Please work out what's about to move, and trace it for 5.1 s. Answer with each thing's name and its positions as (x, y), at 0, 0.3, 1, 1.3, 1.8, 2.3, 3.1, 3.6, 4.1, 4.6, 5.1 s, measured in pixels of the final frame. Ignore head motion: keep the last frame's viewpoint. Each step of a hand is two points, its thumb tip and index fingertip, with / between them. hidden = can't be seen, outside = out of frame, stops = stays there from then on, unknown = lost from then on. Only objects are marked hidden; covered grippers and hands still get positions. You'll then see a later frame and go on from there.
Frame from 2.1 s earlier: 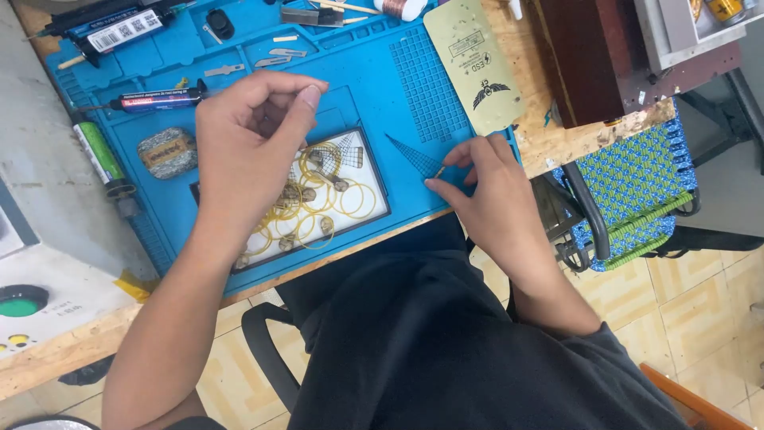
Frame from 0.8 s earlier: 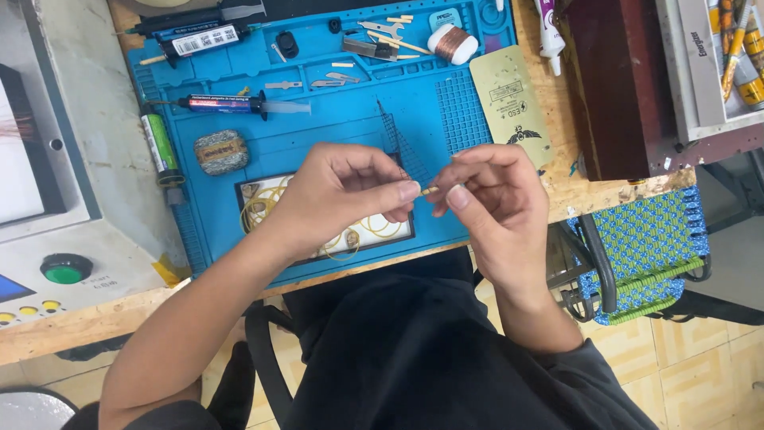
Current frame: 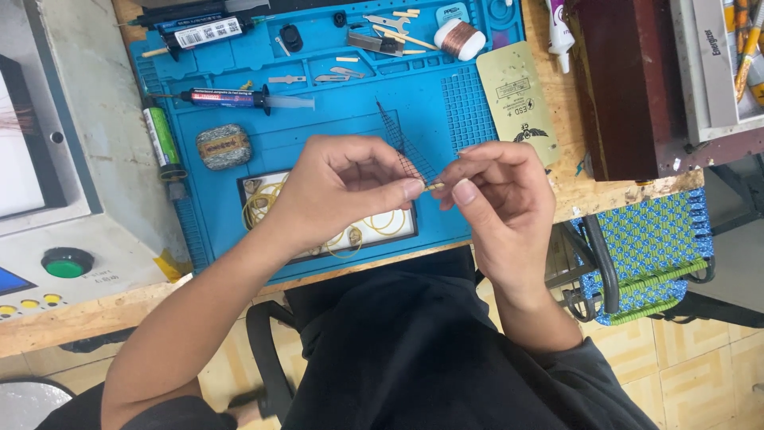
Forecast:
triangular miniature rigging net with wooden base: (406, 149) (405, 153) (396, 228) (395, 237) (391, 171) (389, 165) (392, 169) (390, 177) (392, 186) (395, 174) (395, 161)
left hand: (419, 189)/(415, 187) (422, 191)/(414, 192) (418, 199)/(427, 196) (420, 208)/(431, 203) (425, 195)/(427, 179) (420, 187)/(427, 179) (421, 186)/(429, 180) (426, 197)/(428, 183) (426, 203)/(423, 190) (421, 186)/(429, 174) (419, 179)/(424, 167)
right hand: (457, 183)/(468, 160) (435, 192)/(463, 161) (441, 202)/(461, 175) (441, 209)/(461, 183) (446, 198)/(458, 178) (442, 193)/(454, 170) (435, 193)/(454, 170) (432, 195)/(459, 168) (427, 201)/(461, 174) (433, 190)/(462, 158) (434, 184)/(458, 153)

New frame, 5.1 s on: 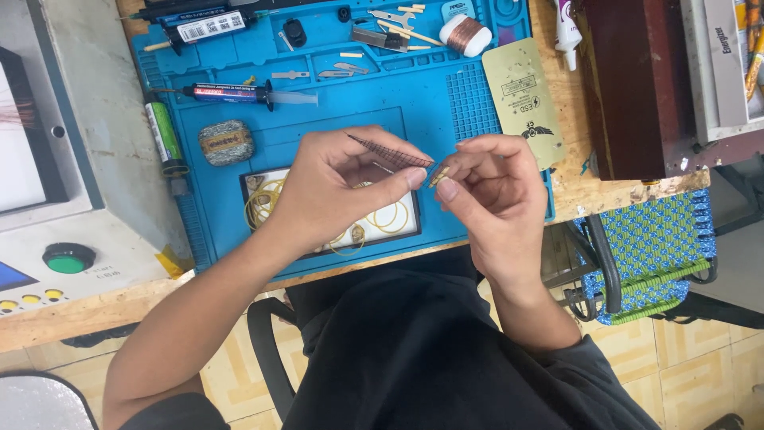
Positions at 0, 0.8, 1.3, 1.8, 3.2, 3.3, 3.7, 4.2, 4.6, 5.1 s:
triangular miniature rigging net with wooden base: (400, 158) (400, 142) (400, 139) (398, 138) (397, 92) (398, 84) (401, 83) (362, 53) stops
left hand: (424, 176)/(429, 164) (412, 159)/(421, 161) (412, 154)/(419, 159) (411, 154)/(418, 159) (397, 135)/(392, 98) (390, 125)/(390, 101) (395, 119)/(393, 101) (362, 84)/(357, 78) (368, 86)/(362, 82) (371, 100)/(359, 79)
right hand: (439, 182)/(463, 150) (433, 181)/(451, 153) (428, 185)/(446, 156) (429, 185)/(446, 156) (401, 61)/(393, 59) (403, 56)/(395, 53) (403, 49)/(396, 50) (413, 33)/(391, 29) (390, 81)/(379, 44) (389, 81)/(382, 42)

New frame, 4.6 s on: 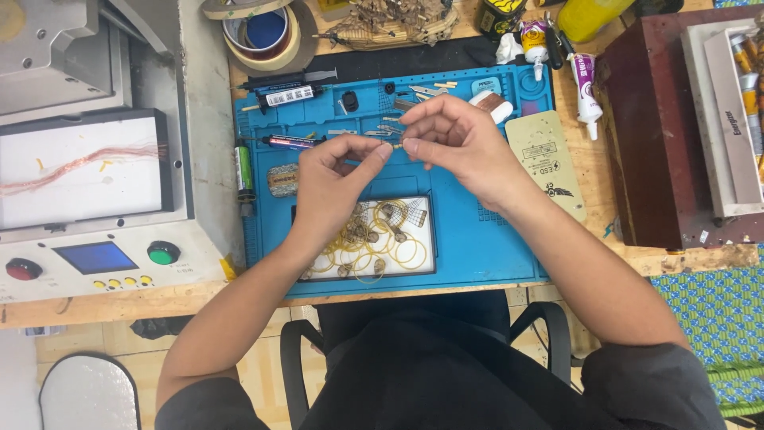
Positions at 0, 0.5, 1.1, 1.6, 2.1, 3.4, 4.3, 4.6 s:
triangular miniature rigging net with wooden base: (390, 124) (389, 125) (391, 122) (391, 123) (391, 125) (368, 143) (364, 152) (368, 156)
right hand: (408, 146)/(402, 118) (408, 145)/(405, 117) (407, 145)/(406, 118) (413, 132)/(406, 114) (407, 144)/(403, 117) (406, 149)/(404, 115) (401, 156)/(396, 116) (401, 157)/(397, 115)

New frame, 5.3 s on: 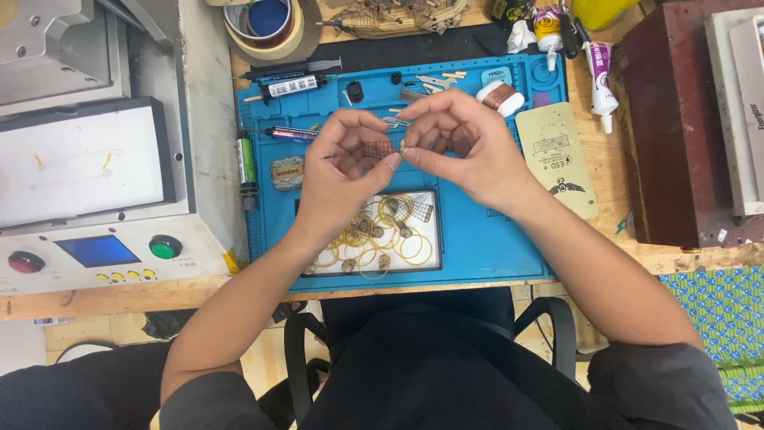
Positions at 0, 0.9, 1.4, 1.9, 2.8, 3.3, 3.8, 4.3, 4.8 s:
triangular miniature rigging net with wooden base: (371, 150) (379, 163) (383, 149) (375, 144) (377, 167) (373, 174) stops
left hand: (397, 157)/(384, 130) (387, 145)/(395, 137) (399, 163)/(369, 115) (384, 140)/(383, 152) (398, 182)/(390, 154) (404, 182)/(396, 169) stops
right hand: (407, 153)/(403, 109) (411, 148)/(407, 117) (415, 138)/(420, 118) (417, 149)/(413, 117) (413, 167)/(421, 127) (408, 179)/(418, 150) stops

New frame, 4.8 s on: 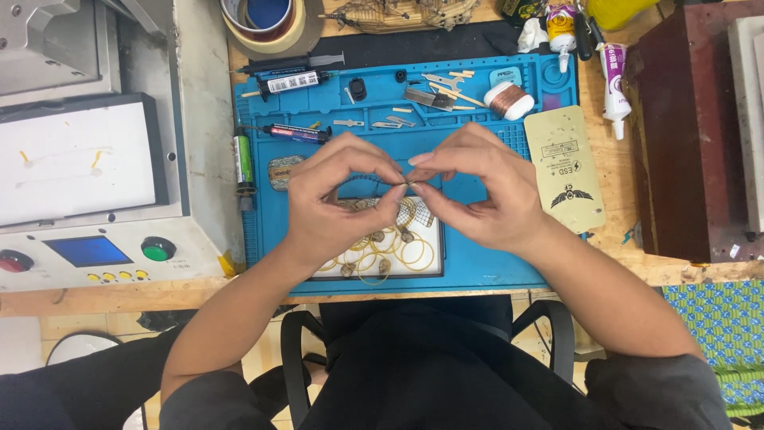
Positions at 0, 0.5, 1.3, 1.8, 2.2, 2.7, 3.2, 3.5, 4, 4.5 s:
left hand: (406, 186)/(397, 180) (406, 185)/(398, 180) (395, 188)/(395, 169) (379, 199)/(381, 187) (382, 198)/(386, 186) (382, 198)/(386, 186) (382, 197)/(385, 185) (383, 197)/(386, 184) (405, 182)/(402, 163) (402, 181)/(400, 165)
right hand: (410, 185)/(421, 162) (412, 184)/(421, 160) (429, 168)/(440, 146) (424, 173)/(429, 137) (424, 172)/(436, 139) (425, 171)/(434, 138) (425, 171)/(435, 137) (425, 170)/(437, 135) (411, 175)/(425, 120) (412, 173)/(432, 118)

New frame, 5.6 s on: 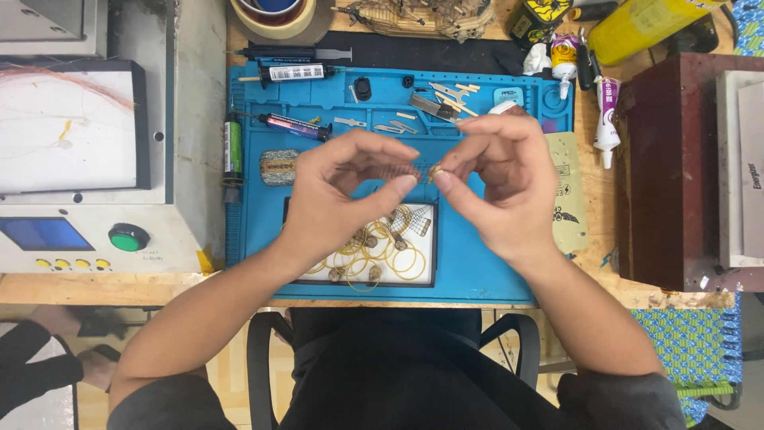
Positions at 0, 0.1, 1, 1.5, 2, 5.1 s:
triangular miniature rigging net with wooden base: (399, 172) (400, 154) (384, 155) (399, 150) (376, 135) (387, 161)
left hand: (412, 182)/(414, 153) (405, 167)/(408, 151) (408, 167)/(407, 155) (400, 162)/(396, 142) (400, 151)/(401, 148) (392, 145)/(395, 147)
right hand: (436, 173)/(464, 124) (447, 160)/(475, 109) (425, 171)/(435, 133) (449, 166)/(453, 133) (490, 114)/(481, 98) unknown

